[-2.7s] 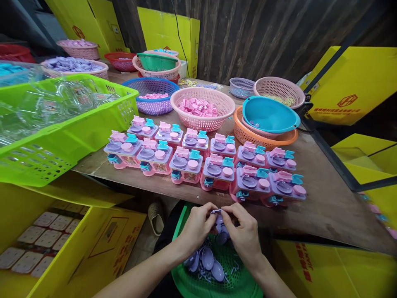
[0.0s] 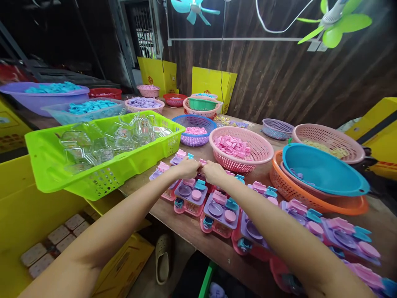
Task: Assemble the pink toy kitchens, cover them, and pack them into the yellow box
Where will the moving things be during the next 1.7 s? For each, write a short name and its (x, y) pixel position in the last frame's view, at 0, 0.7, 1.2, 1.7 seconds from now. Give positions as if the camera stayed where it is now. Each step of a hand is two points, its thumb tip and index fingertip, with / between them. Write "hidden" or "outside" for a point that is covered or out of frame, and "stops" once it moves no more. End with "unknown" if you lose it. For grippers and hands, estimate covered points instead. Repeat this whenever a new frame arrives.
green basket of purple parts: (218, 286) outside outside outside
left hand: (195, 171)/(198, 173) outside outside (347, 200)/(317, 179)
right hand: (204, 173)/(203, 174) outside unknown

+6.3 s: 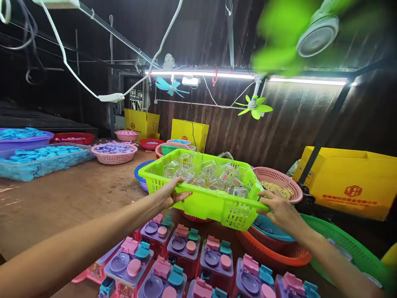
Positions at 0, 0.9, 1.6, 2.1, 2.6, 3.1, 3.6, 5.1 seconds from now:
clear plastic cover: hidden hidden hidden (205, 168) (203, 173) (173, 247) (92, 242) (98, 244)
clear plastic cover: hidden hidden (236, 159) (244, 162) (243, 164) (203, 203) (205, 219) (163, 248)
left hand: (185, 180)/(183, 182) (196, 166)/(193, 161) (196, 170)/(199, 162) (200, 164)/(198, 161) (192, 166)/(203, 174) (172, 229)/(188, 230) (81, 246)/(117, 214) (160, 231)/(173, 243)
right hand: (259, 210)/(260, 210) (228, 173)/(217, 170) (241, 159)/(241, 158) (251, 162)/(249, 162) (258, 167)/(247, 160) (215, 211)/(208, 197) (220, 224)/(214, 213) (178, 248)/(200, 221)

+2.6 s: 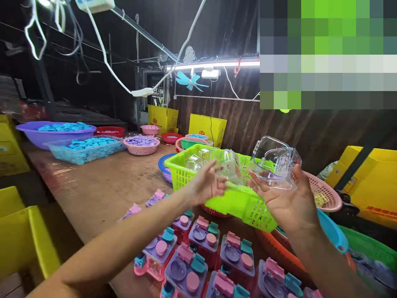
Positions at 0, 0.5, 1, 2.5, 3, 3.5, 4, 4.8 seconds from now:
clear plastic cover: (228, 168) (197, 237) (127, 220) (133, 222) stops
clear plastic cover: (274, 161) (228, 199) (230, 215) (187, 236) (152, 190) (160, 201) stops
clear plastic cover: hidden hidden hidden (220, 223) (222, 234) (217, 242) (178, 224) (160, 240)
left hand: (217, 160)/(227, 169) (198, 219)/(211, 222) (121, 221)/(147, 198) (186, 220)/(198, 232) (143, 194)/(156, 179) (151, 202)/(168, 192) (153, 199)/(167, 182) (142, 235)/(165, 221)
right hand: (296, 166)/(279, 158) (244, 208)/(234, 193) (250, 223)/(240, 210) (204, 238)/(224, 216) (205, 244)/(222, 220) (200, 252)/(214, 225) (165, 241)/(174, 214) (160, 236)/(162, 208)

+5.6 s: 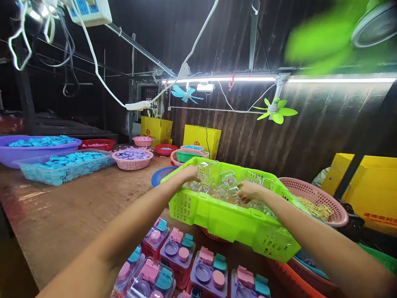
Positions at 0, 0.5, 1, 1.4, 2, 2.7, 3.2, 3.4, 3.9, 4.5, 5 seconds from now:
clear plastic cover: hidden (246, 175) (273, 195) (258, 286) (234, 283) outside outside stops
clear plastic cover: hidden hidden (205, 170) outside outside (162, 296) (209, 277) (207, 267) (216, 264) (214, 270) hidden
right hand: (235, 193)/(234, 188) (249, 168)/(251, 170) (304, 195)/(287, 186) (299, 296)/(277, 277) outside/(242, 271) outside/(202, 296) outside outside outside outside outside/(258, 280)

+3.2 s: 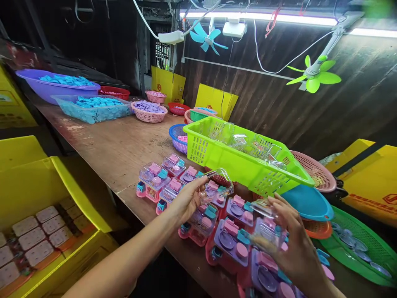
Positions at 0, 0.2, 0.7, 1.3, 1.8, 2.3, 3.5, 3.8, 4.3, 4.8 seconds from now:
lime green crate of clear covers: (245, 156) (245, 156) (245, 156) (245, 156) (245, 156) (245, 156) (245, 156) (235, 149) (239, 151) (239, 151)
clear plastic cover: (268, 226) (285, 237) (283, 254) (276, 259) (240, 203) (211, 180) (192, 175) stops
clear plastic cover: hidden hidden hidden hidden hidden hidden hidden hidden (269, 155) (280, 145)
left hand: (208, 177)/(208, 179) (216, 170)/(214, 174) (225, 176)/(220, 180) (221, 180)/(221, 179) (243, 207)/(247, 188) (200, 186)/(217, 165) (185, 175)/(197, 170) (213, 166)/(218, 164) (267, 162)/(266, 158) (280, 137)/(273, 137)
right hand: (261, 232)/(271, 207) (278, 246)/(292, 213) (279, 268)/(289, 233) (271, 265)/(278, 231) (250, 215)/(251, 190) (214, 187)/(215, 170) (279, 152)/(280, 146) (270, 160)/(269, 161) (267, 163)/(269, 161) (282, 151)/(285, 132)

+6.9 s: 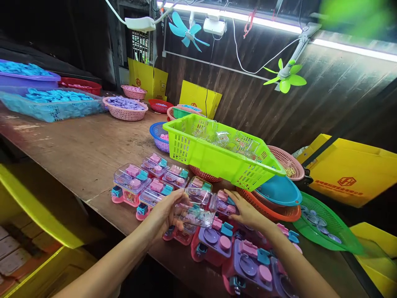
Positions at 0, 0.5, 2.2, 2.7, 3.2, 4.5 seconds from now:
clear plastic cover: (194, 216) (221, 217) hidden (225, 227) stops
clear plastic cover: hidden hidden hidden (273, 144) (263, 214) (276, 226)
clear plastic cover: hidden hidden (248, 149) (288, 145) (296, 193) (297, 225)
left hand: (184, 191)/(188, 200) (213, 204)/(216, 203) (245, 151)/(243, 148) (271, 133)/(272, 133) (259, 194)/(269, 197) (289, 246)/(275, 215)
right hand: (232, 215)/(226, 189) (234, 231)/(234, 200) (247, 152)/(250, 149) (299, 142)/(289, 129) (300, 211)/(299, 181) (308, 251)/(312, 219)

